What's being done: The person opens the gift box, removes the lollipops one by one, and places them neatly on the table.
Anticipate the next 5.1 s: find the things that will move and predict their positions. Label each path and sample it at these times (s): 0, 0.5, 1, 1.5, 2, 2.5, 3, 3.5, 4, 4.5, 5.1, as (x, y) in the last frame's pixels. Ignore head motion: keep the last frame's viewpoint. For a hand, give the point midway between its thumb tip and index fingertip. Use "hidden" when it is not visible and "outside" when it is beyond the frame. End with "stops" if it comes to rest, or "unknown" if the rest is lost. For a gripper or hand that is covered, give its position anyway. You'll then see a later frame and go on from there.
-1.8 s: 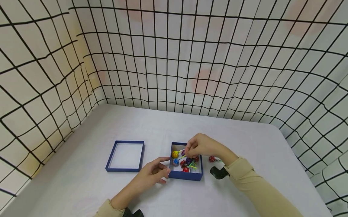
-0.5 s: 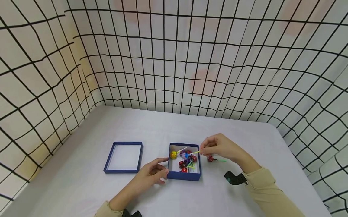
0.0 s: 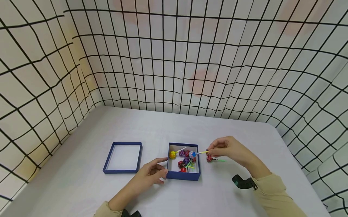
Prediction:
blue lollipop with yellow stick: (193, 154) (203, 156) (209, 160) (210, 164) stops
right hand: (211, 152) (222, 154) (228, 159) (229, 162) (228, 165) (228, 168) (227, 167) (227, 166) (229, 165) (227, 161) (213, 152)

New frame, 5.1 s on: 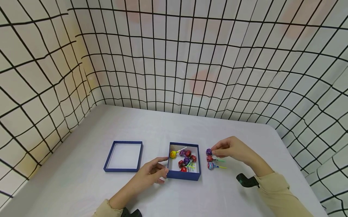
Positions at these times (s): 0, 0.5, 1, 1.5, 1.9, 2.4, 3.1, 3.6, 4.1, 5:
yellow lollipop with white stick: (173, 154) (173, 154) (173, 154) (173, 154) (174, 155) (173, 155) (176, 158) (182, 153) (198, 153) (212, 165)
right hand: (214, 152) (201, 148) (195, 148) (190, 148) (189, 150) (187, 152) (188, 151) (198, 148) (214, 150) (228, 163)

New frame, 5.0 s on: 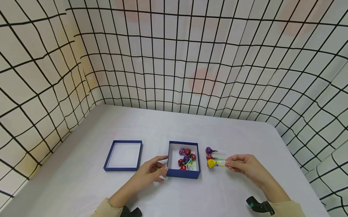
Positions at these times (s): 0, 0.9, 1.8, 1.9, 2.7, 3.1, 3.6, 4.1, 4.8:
yellow lollipop with white stick: (212, 163) (212, 171) (209, 170) (209, 169) (213, 172) (211, 172) stops
right hand: (227, 162) (228, 172) (222, 162) (223, 164) (229, 172) (228, 174) (228, 171) (228, 168) (217, 161)

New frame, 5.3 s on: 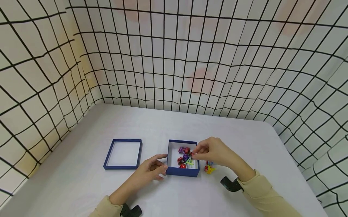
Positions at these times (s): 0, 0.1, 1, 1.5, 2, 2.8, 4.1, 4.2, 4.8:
red lollipop with green stick: (192, 155) hidden hidden hidden hidden (191, 151) (200, 154) (202, 154) (210, 166)
right hand: (196, 157) (193, 157) (185, 165) (186, 163) (191, 158) (197, 151) (218, 151) (220, 152) (230, 163)

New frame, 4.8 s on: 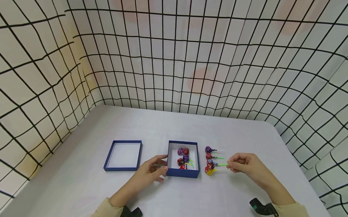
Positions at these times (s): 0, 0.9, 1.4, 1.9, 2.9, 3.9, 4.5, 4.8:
red lollipop with green stick: (210, 166) (209, 178) stops
right hand: (230, 163) (228, 175) (227, 178) (227, 179) (221, 165) (194, 162) stops

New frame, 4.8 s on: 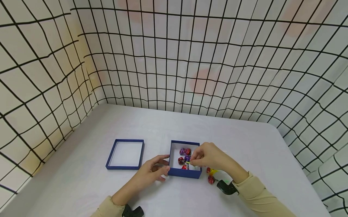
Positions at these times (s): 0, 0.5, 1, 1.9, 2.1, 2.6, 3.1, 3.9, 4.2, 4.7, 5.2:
dark red lollipop with yellow stick: (181, 161) (182, 161) (179, 162) (184, 158) (186, 155) (200, 148) (218, 147) (235, 153) stops
right hand: (194, 164) (195, 162) (195, 160) (201, 154) (204, 152) (218, 147) (236, 147) (252, 153) (253, 154) (251, 156) (251, 156)

